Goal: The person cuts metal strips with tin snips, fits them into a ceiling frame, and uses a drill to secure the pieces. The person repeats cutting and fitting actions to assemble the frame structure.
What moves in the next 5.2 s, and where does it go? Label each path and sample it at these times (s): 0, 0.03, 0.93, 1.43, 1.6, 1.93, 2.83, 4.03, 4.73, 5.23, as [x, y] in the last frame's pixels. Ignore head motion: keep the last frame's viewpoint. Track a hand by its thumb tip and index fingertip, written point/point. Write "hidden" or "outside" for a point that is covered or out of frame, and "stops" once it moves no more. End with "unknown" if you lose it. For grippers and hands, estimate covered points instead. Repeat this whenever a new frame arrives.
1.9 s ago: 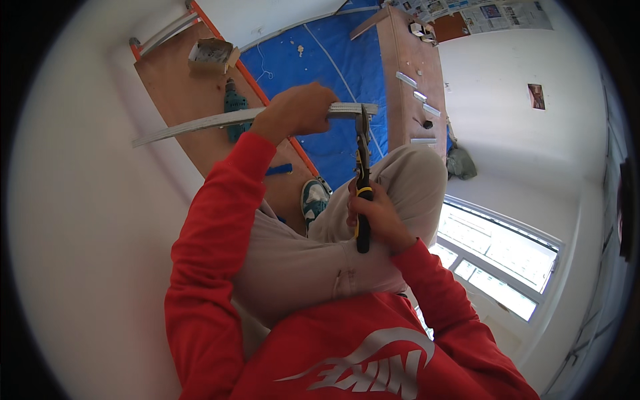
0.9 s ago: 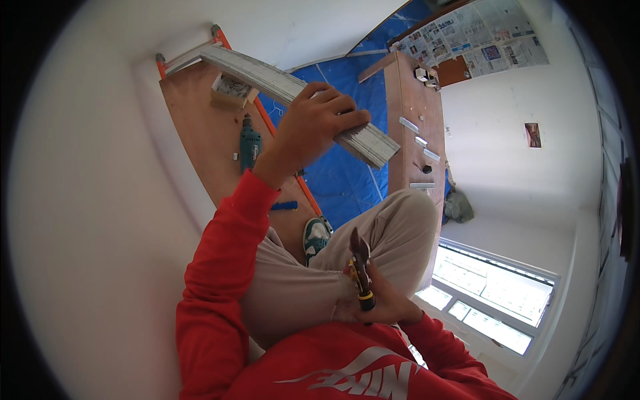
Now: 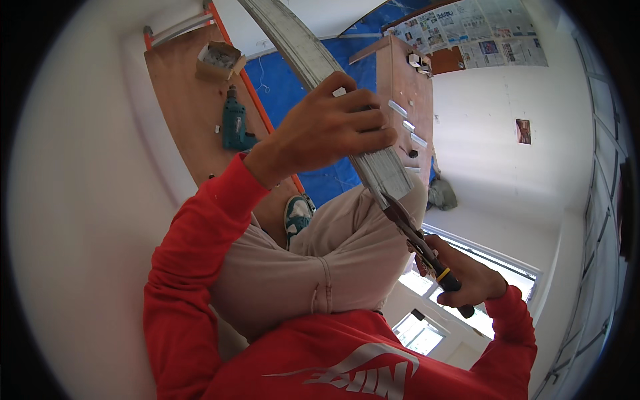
long ribbed metal channel: [305, 55] [306, 56] [323, 60] [320, 65] [322, 63] [316, 57] [301, 46] [304, 44] [309, 46] [308, 41]
yellow and black tin snips: [424, 250] [424, 250] [412, 248] [414, 243] [418, 244] [413, 239] [355, 242] [356, 237] [353, 242] [349, 239]
left hand: [372, 137]/[388, 134] [373, 136]/[390, 134] [367, 145]/[385, 144] [368, 146]/[384, 146] [369, 145]/[384, 144] [364, 137]/[379, 136] [322, 67]/[324, 61] [316, 66]/[317, 53] [319, 69]/[321, 55] [314, 59]/[324, 57]
right hand: [438, 300]/[415, 246] [438, 300]/[415, 246] [429, 295]/[406, 261] [431, 289]/[406, 257] [437, 290]/[406, 254] [433, 286]/[408, 255] [375, 291]/[341, 265] [370, 284]/[349, 251] [372, 288]/[347, 261] [365, 286]/[344, 254]

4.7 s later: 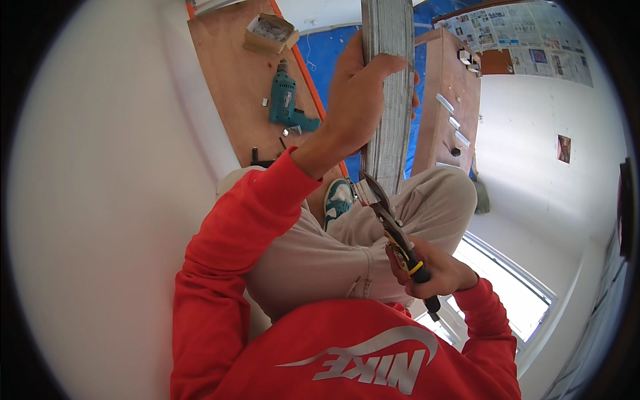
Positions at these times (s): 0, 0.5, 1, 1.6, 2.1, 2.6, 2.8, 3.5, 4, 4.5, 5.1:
long ribbed metal channel: [388, 32] [387, 27] [394, 26] [335, 13] [405, 42] [447, 82] [444, 82] [446, 85] [447, 84] [446, 82] [459, 101]
yellow and black tin snips: [400, 243] [396, 239] [397, 246] [408, 250] [403, 243] [407, 255] [408, 253] [408, 255] [409, 254] [410, 254] [402, 261]
left hand: [399, 58]/[398, 44] [394, 47]/[400, 47] [398, 50]/[402, 42] [373, 32]/[365, 34] [415, 79]/[429, 67] [448, 133]/[455, 128] [448, 130]/[452, 129] [448, 136]/[449, 138] [448, 137]/[449, 139] [449, 137]/[449, 139] [454, 152]/[451, 151]
right hand: [411, 293]/[390, 262] [404, 289]/[388, 253] [401, 296]/[387, 269] [406, 304]/[387, 247] [415, 293]/[395, 241] [414, 296]/[390, 238] [414, 296]/[391, 235] [414, 295]/[392, 233] [418, 295]/[393, 233] [418, 295]/[390, 235] [412, 303]/[384, 251]

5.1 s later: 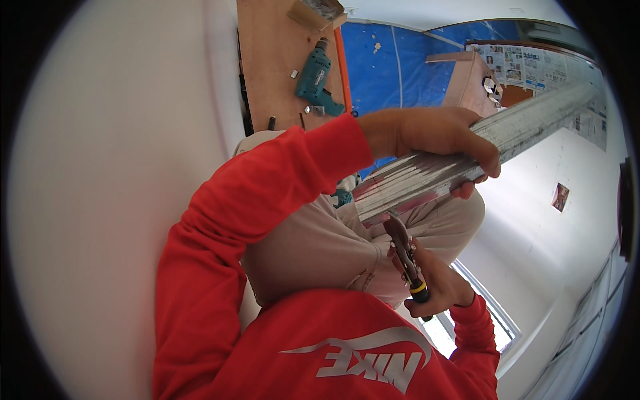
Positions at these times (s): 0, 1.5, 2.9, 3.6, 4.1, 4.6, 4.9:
long ribbed metal channel: [510, 132] [488, 101] [501, 101] [502, 100] [488, 87] [478, 69] [435, 30]
yellow and black tin snips: [408, 264] [395, 243] [413, 252] [418, 238] [409, 224] [421, 228] [423, 232]
left hand: [498, 175]/[488, 172] [475, 138]/[469, 139] [501, 136]/[493, 148] [497, 134]/[489, 142] [482, 125]/[476, 127] [469, 123]/[458, 101] [460, 66]/[442, 48]
right hand: [410, 306]/[393, 251] [395, 284]/[386, 229] [408, 297]/[411, 241] [414, 279]/[411, 236] [409, 265]/[409, 249] [430, 278]/[429, 243] [419, 285]/[411, 252]

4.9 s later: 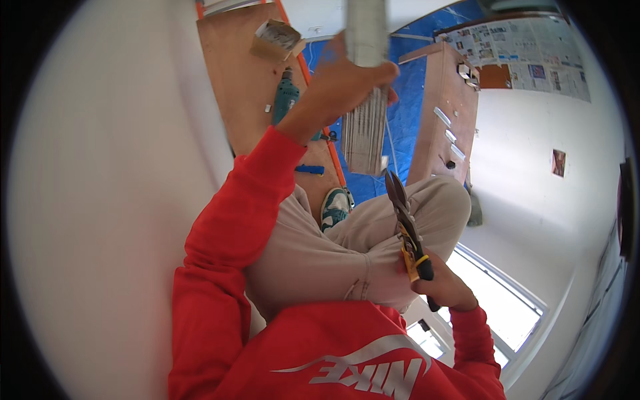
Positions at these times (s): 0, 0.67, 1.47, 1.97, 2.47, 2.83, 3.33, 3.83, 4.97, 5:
long ribbed metal channel: [367, 42] [311, 25] [313, 25] [310, 23] [305, 25] [312, 29] [319, 27] [319, 25] outside [290, 0]
yellow and black tin snips: [409, 235] [407, 228] [410, 206] [410, 205] [406, 205] [404, 204] [398, 203] [391, 207] [354, 205] [354, 204]
small metal offcut: hidden [416, 137] [415, 134] [415, 132] [416, 132] [415, 136] [412, 135] [413, 133] [362, 109] [360, 109]
left hand: [397, 69]/[380, 56] [362, 35]/[357, 39] [362, 36]/[356, 38] [361, 36]/[352, 33] [360, 36]/[354, 37] [362, 40]/[357, 41] [366, 41]/[361, 45] [367, 40]/[361, 41] [336, 21]/[320, 18] [333, 19]/[319, 19]
right hand: [414, 286]/[401, 256] [396, 278]/[410, 234] [396, 257]/[408, 216] [397, 257]/[411, 214] [394, 256]/[408, 215] [391, 253]/[400, 221] [386, 244]/[390, 233] [374, 245]/[376, 234] [355, 235]/[341, 222] [357, 236]/[339, 226]

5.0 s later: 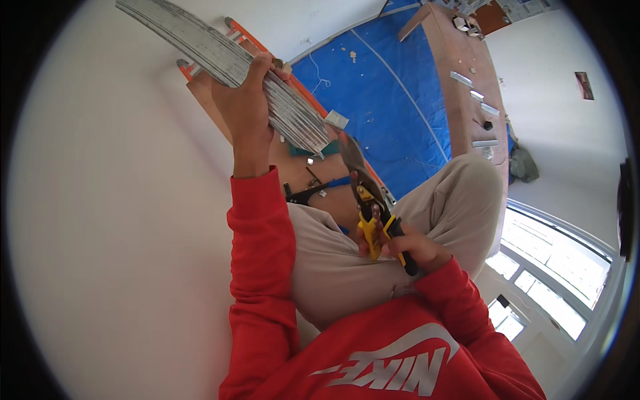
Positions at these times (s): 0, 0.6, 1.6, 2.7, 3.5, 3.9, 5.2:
long ribbed metal channel: [222, 58] [222, 84] [209, 85] [207, 65] outside hidden hidden
yellow and black tin snips: [373, 208] hidden [306, 164] stops
small metal offcut: [337, 120] [329, 165] [301, 148] [314, 150] hidden hidden hidden
left hand: [267, 53]/[258, 57] [261, 78]/[257, 77] [242, 83]/[228, 80] [241, 84]/[214, 69] [205, 105]/[189, 113] [89, 148]/[53, 177] unknown
right hand: [380, 241]/[363, 233] [302, 188]/[315, 158] [300, 150]/[299, 145] [311, 148]/[310, 153] [182, 48]/[223, 0] unknown

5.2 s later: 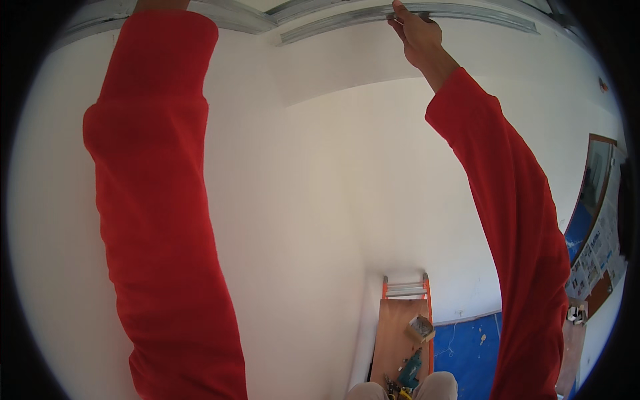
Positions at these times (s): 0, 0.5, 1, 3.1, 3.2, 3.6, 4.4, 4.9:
long ribbed metal channel: [400, 12] outside outside outside outside outside [386, 0] outside
right hand: [391, 4]/[405, 10] outside outside outside/[367, 2] outside/[367, 2] outside/[364, 1] outside/[387, 5] outside

